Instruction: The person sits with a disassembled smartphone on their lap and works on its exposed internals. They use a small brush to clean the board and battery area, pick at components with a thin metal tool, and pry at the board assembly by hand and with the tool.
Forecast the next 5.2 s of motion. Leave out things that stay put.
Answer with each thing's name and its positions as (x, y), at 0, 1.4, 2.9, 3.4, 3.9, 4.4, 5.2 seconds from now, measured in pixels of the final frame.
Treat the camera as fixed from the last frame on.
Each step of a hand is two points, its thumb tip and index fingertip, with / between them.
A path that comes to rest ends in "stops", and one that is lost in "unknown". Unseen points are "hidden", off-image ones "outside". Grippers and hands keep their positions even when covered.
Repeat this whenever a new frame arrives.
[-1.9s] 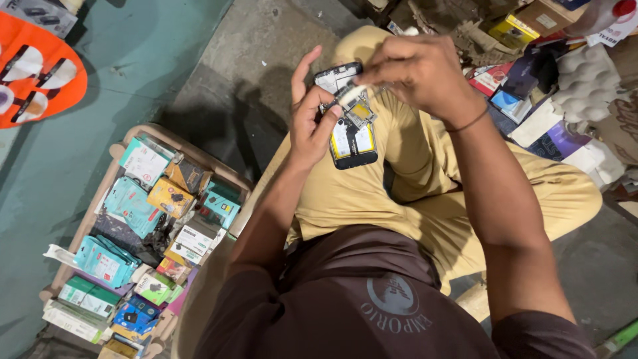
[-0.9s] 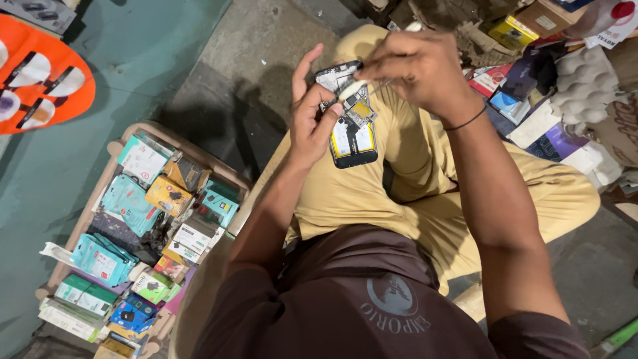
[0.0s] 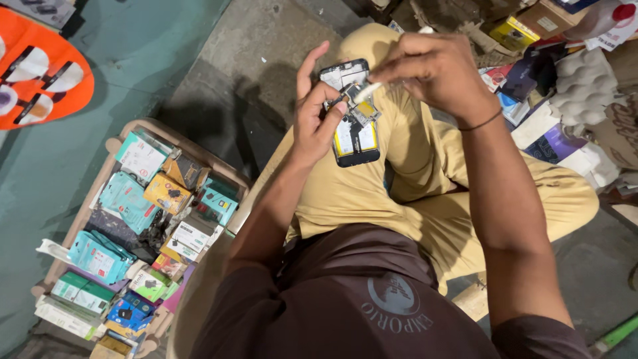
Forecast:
thin metal tweezers: hidden hidden (386, 86) (398, 75) (390, 91) (390, 77) (393, 89)
right hand: (384, 77)/(371, 79) (389, 77)/(373, 76) (382, 84)/(369, 81) (391, 77)/(373, 73) (387, 87)/(369, 85) (390, 74)/(369, 71) (396, 84)/(373, 81)

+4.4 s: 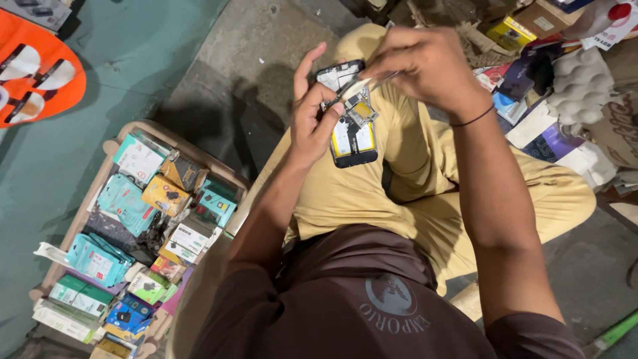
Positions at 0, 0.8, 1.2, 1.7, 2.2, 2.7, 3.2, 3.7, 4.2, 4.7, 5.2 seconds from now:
white toothbrush: (382, 64) (385, 76) (388, 64) (381, 61) (382, 67) (388, 73) (386, 67) (381, 74) (386, 73) (423, 53) (419, 70)
thin metal tweezers: (388, 78) (390, 89) (393, 77) (387, 73) (389, 81) (395, 86) (390, 80) (384, 89) (392, 86) (428, 61) (433, 82)
right hand: (387, 75)/(367, 72) (393, 85)/(370, 82) (386, 76)/(369, 73) (383, 74)/(364, 69) (381, 83)/(365, 77) (385, 85)/(370, 80) (386, 82)/(367, 78) (381, 86)/(363, 84) (384, 84)/(366, 80) (407, 60)/(406, 44) (405, 79)/(408, 64)

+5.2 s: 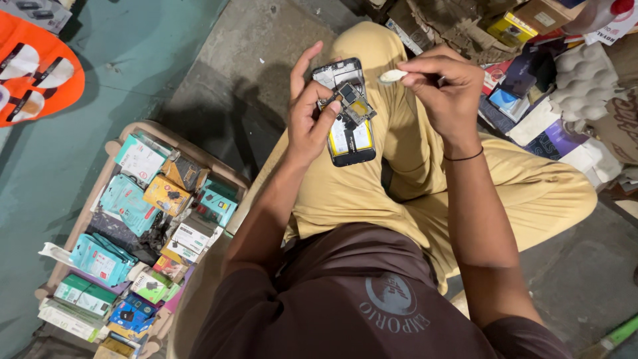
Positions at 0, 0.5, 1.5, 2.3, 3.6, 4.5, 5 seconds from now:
white toothbrush: (417, 70) (391, 79) (387, 69) (386, 65) (384, 62) (387, 61) (390, 69)
thin metal tweezers: (431, 81) (406, 91) (397, 84) (396, 77) (395, 77) (397, 78) (402, 86)
right hand: (403, 78)/(405, 64) (384, 85)/(381, 77) (378, 82)/(370, 73) (380, 76)/(369, 70) (378, 76)/(365, 71) (383, 76)/(369, 69) (386, 82)/(370, 76)

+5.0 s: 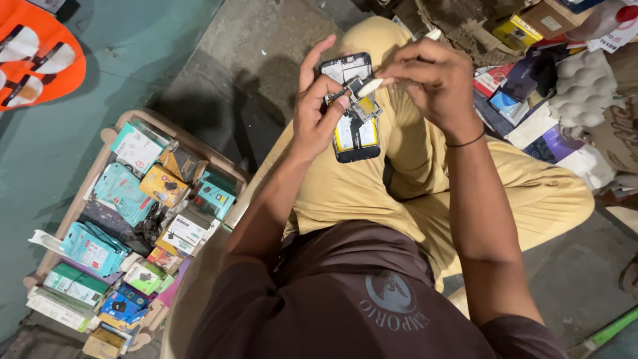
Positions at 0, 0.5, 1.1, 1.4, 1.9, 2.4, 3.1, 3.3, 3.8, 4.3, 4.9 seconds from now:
white toothbrush: (398, 65) (398, 68) (431, 44) (436, 92) (412, 111) (409, 117) (400, 83) (394, 76) (395, 80) (402, 90) (401, 92)
thin metal tweezers: (409, 83) (409, 86) (441, 58) (441, 94) hidden hidden (406, 85) (400, 74) (401, 76) (410, 85) (410, 87)
right hand: (393, 78)/(377, 71) (393, 81)/(380, 74) (423, 42)/(427, 38) (409, 90)/(418, 82) (380, 113)/(370, 96) (398, 113)/(373, 99) (368, 85)/(372, 73) (365, 90)/(372, 85) (361, 92)/(372, 91) (368, 96)/(376, 94) (367, 98)/(378, 98)

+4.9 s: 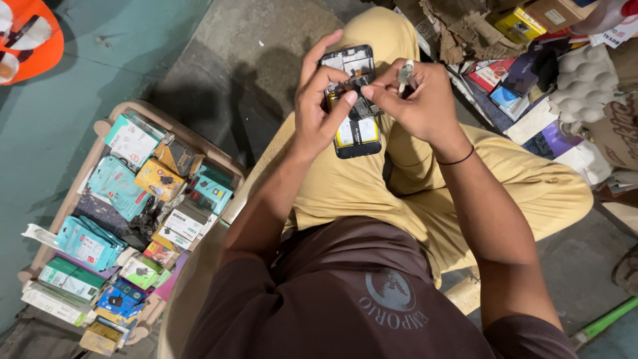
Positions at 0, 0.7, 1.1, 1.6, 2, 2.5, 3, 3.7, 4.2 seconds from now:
white toothbrush: (402, 86) (398, 82) (397, 76) (405, 97) (408, 97) (407, 99) (407, 97) (403, 108) (402, 102)
thin metal tweezers: (411, 81) (406, 79) (404, 72) (414, 88) (417, 88) (418, 88) (417, 85) (410, 107) (416, 87)
left hand: (352, 91)/(346, 87) (349, 81)/(346, 86) (348, 80)/(346, 87) (346, 80)/(344, 84) (351, 88)/(348, 84) stops
right hand: (367, 92)/(378, 92) (365, 91)/(376, 93) (362, 87)/(371, 86) (372, 103)/(381, 103) (376, 101)/(382, 100) (378, 99)/(378, 96) (374, 97)/(376, 94) (366, 102)/(374, 98) (365, 100)/(376, 96)

